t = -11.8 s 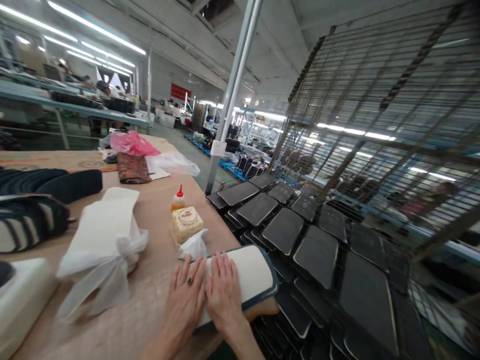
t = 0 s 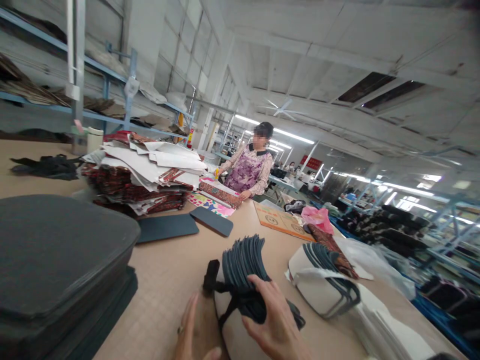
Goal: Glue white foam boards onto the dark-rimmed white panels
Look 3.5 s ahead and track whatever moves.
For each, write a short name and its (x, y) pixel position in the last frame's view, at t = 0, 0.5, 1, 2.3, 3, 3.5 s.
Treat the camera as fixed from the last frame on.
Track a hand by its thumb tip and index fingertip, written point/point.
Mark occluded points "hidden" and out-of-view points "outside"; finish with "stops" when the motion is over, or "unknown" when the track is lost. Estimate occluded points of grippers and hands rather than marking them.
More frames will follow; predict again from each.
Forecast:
thick bundle of dark-rimmed white panels: (244, 295) outside outside outside stops
black fabric strap: (233, 293) (224, 322) (232, 314) (233, 341) outside (270, 344)
left hand: (216, 358)/(199, 302) outside/(205, 338) outside/(196, 329) (215, 324)/(214, 312) outside/(234, 357) (224, 314)/(222, 336)
right hand: (252, 312)/(245, 280) outside/(264, 333) outside outside outside (313, 341)/(315, 299)

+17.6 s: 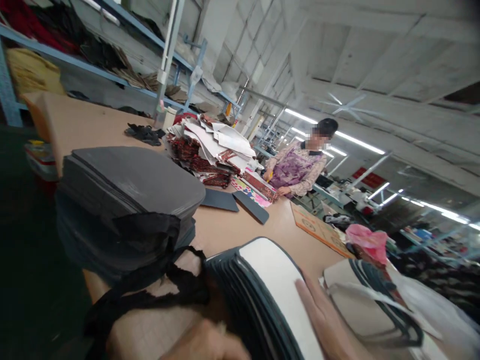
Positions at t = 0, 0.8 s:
left hand: (278, 341)/(278, 301) (275, 262)/(277, 246)
right hand: (300, 285)/(299, 272) (281, 253)/(275, 242)

